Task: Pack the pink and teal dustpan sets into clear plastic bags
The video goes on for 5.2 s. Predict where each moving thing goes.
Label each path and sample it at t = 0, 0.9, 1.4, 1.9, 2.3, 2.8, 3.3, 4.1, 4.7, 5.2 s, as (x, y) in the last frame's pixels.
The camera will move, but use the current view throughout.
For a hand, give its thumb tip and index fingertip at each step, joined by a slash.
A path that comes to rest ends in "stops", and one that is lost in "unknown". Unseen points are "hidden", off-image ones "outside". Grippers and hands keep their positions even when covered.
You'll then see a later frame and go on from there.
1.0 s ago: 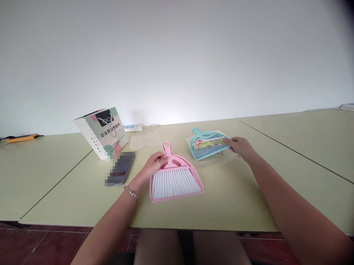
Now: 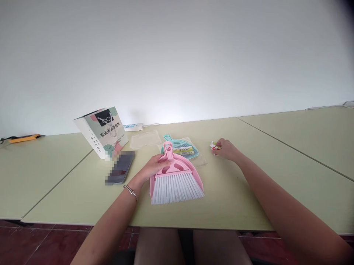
pink dustpan: (176, 175) (166, 166) (166, 158) (166, 156) (172, 155) (183, 151) (187, 147) (189, 146) stops
pink brush with white bristles: (174, 175) (165, 162) (163, 155) (164, 152) (169, 151) (180, 148) (184, 144) (187, 143) stops
yellow-green printed label card: (215, 147) (181, 159) (176, 155) (175, 154) (177, 152) (191, 146) (198, 142) (200, 140) stops
clear plastic bag: (145, 140) (145, 140) (145, 140) (145, 140) (145, 140) (145, 140) (145, 140) (147, 139) (152, 146) (152, 135)
left hand: (173, 162)/(172, 163) (160, 149)/(159, 153) (158, 147)/(159, 149) (170, 156)/(170, 149) (173, 158)/(173, 150) (165, 153)/(166, 151) (159, 155)/(157, 158) (165, 149)/(158, 144) (154, 149)/(153, 144) (148, 139)/(147, 140)
right hand: (213, 152)/(216, 147) (177, 162)/(176, 153) (167, 191)/(167, 170) (171, 180)/(165, 163) (181, 153)/(186, 147) (189, 148)/(189, 145) (193, 145)/(194, 142) (196, 144)/(198, 141) stops

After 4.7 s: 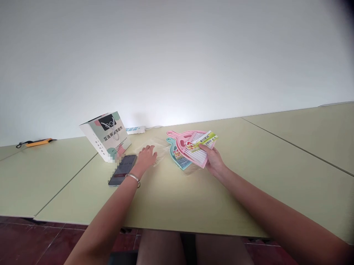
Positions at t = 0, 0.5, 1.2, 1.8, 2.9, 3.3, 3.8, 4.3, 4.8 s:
pink dustpan: (191, 147) (190, 148) (185, 158) (181, 165) (179, 154) (181, 158) (181, 159) (181, 156) (183, 151)
pink brush with white bristles: (189, 144) (188, 144) (181, 158) (177, 162) (177, 150) (178, 153) (179, 154) (180, 152) (182, 148)
yellow-green printed label card: (202, 142) (202, 142) (191, 151) (183, 158) (183, 156) (180, 155) (180, 157) (180, 156) (182, 154)
clear plastic bag: (152, 149) (152, 139) (157, 152) (167, 155) (176, 147) (176, 152) (178, 153) (178, 152) (181, 150)
left hand: (155, 152)/(154, 146) (149, 142)/(149, 143) (151, 153)/(151, 154) (166, 155)/(167, 158) (176, 160)/(173, 147) (172, 160)/(173, 151) (172, 159)/(174, 154) (170, 161)/(174, 155) (169, 157)/(170, 157)
right hand: (198, 145)/(199, 142) (197, 145)/(198, 141) (189, 154)/(187, 151) (181, 161)/(179, 157) (194, 144)/(203, 142) (191, 149)/(187, 151) (188, 154)/(189, 154) (191, 153)/(191, 155) (191, 151)/(187, 148)

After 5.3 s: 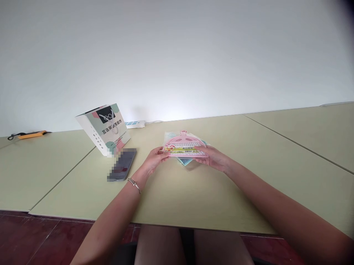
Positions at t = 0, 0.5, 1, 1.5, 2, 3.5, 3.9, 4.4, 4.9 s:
pink dustpan: (185, 146) (183, 141) (183, 143) (181, 145) (181, 146) (181, 148) (182, 150) (187, 149) (187, 157)
pink brush with white bristles: (184, 143) (182, 138) (182, 140) (179, 141) (179, 142) (179, 145) (179, 147) (184, 147) (184, 157)
yellow-green printed label card: (184, 151) (182, 145) (182, 147) (180, 151) (182, 154) (194, 153) (197, 151) (201, 152) (199, 158)
clear plastic bag: (184, 144) (183, 141) (183, 143) (180, 146) (180, 147) (184, 149) (184, 150) (186, 150) (186, 158)
left hand: (174, 153)/(172, 149) (173, 151)/(169, 143) (168, 149)/(170, 149) (173, 155)/(169, 148) (176, 155)/(175, 148) (168, 144)/(166, 153) (166, 143)/(166, 147) (163, 141)/(161, 146) (165, 149)/(165, 153)
right hand: (193, 148)/(189, 144) (195, 146)/(199, 150) (193, 149)/(199, 138) (195, 150)/(196, 145) (189, 152)/(196, 147) (193, 147)/(203, 145) (196, 144)/(196, 142) (198, 142)/(199, 141) (195, 145)/(195, 144)

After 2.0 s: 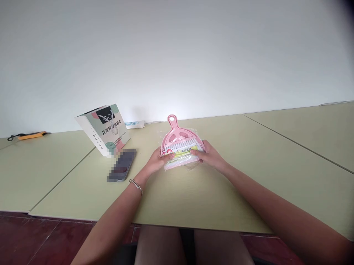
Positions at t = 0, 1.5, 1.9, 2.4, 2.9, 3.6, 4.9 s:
pink dustpan: (181, 146) (181, 148) (182, 150) (187, 149) (187, 158) (248, 117) (192, 156)
pink brush with white bristles: (179, 142) (178, 145) (179, 148) (183, 147) (184, 158) (246, 116) (186, 152)
yellow-green printed label card: (181, 154) (193, 153) (197, 151) (201, 152) (199, 158) (214, 150) (214, 150)
clear plastic bag: (180, 147) (184, 149) (184, 151) (187, 150) (186, 158) (162, 160) (162, 160)
left hand: (176, 155)/(175, 148) (168, 144)/(166, 154) (166, 143)/(166, 147) (163, 141)/(161, 146) (165, 150)/(165, 153) (148, 139)/(145, 131) (183, 159)/(181, 147)
right hand: (189, 152)/(196, 147) (192, 148)/(203, 145) (196, 144)/(196, 142) (198, 142)/(199, 141) (195, 145)/(195, 144) (269, 119)/(283, 104) (188, 155)/(183, 143)

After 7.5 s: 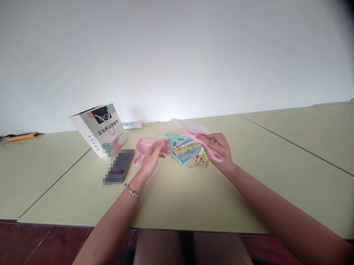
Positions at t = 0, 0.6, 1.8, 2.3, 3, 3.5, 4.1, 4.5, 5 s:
pink brush with white bristles: (196, 138) (159, 142) (156, 140) (184, 152) (191, 167) stops
teal dustpan: (184, 149) (184, 149) (204, 139) (200, 135) (170, 145) (184, 148) (228, 123) (188, 139) (183, 151)
teal brush with blue bristles: (181, 146) (181, 146) (201, 137) (198, 133) (168, 142) (180, 146) (224, 122) (185, 137) (181, 148)
yellow-green printed label card: (202, 157) (210, 151) (229, 153) stops
yellow-green printed label card: (186, 148) (186, 148) (207, 136) (203, 134) (175, 143) (193, 148) (229, 127) (201, 144) (224, 154)
clear plastic bag: (188, 152) (188, 152) (207, 142) (204, 140) (178, 146) (180, 149) (161, 146) (160, 137) (160, 137)
left hand: (164, 141)/(168, 144) (158, 144)/(157, 146) (153, 142)/(153, 144) (179, 151)/(180, 155) (161, 142)/(156, 143) (175, 150)/(172, 162) (149, 144)/(149, 150) (173, 154)/(171, 138) (173, 151)/(172, 141)
right hand: (200, 143)/(192, 138) (210, 155)/(218, 141) (225, 131)/(230, 133) (222, 129)/(229, 133) (197, 140)/(200, 144) (197, 143)/(196, 144) (245, 123)/(245, 129) (203, 140)/(203, 139) (189, 147)/(189, 137)

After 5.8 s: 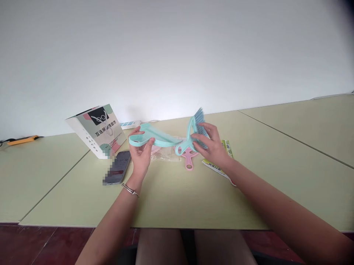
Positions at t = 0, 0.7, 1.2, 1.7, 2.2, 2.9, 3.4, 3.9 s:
teal dustpan: (155, 137) (160, 145) (162, 144) (162, 145) (163, 144) (166, 143) (156, 127) (171, 162)
teal brush with blue bristles: (192, 132) (185, 149) (186, 149) (186, 150) (187, 149) (187, 149) (185, 149) (193, 141)
left hand: (153, 138)/(144, 134) (167, 159)/(160, 150) (166, 158)/(162, 151) (165, 158)/(162, 150) (165, 159)/(163, 151) (169, 158)/(166, 153) (134, 139)/(150, 133) (150, 137)/(164, 139)
right hand: (196, 142)/(190, 139) (192, 155)/(180, 158) (188, 157)/(180, 159) (185, 157)/(179, 158) (184, 160)/(179, 159) (183, 161)/(179, 160) (183, 153)/(179, 154) (182, 149)/(185, 148)

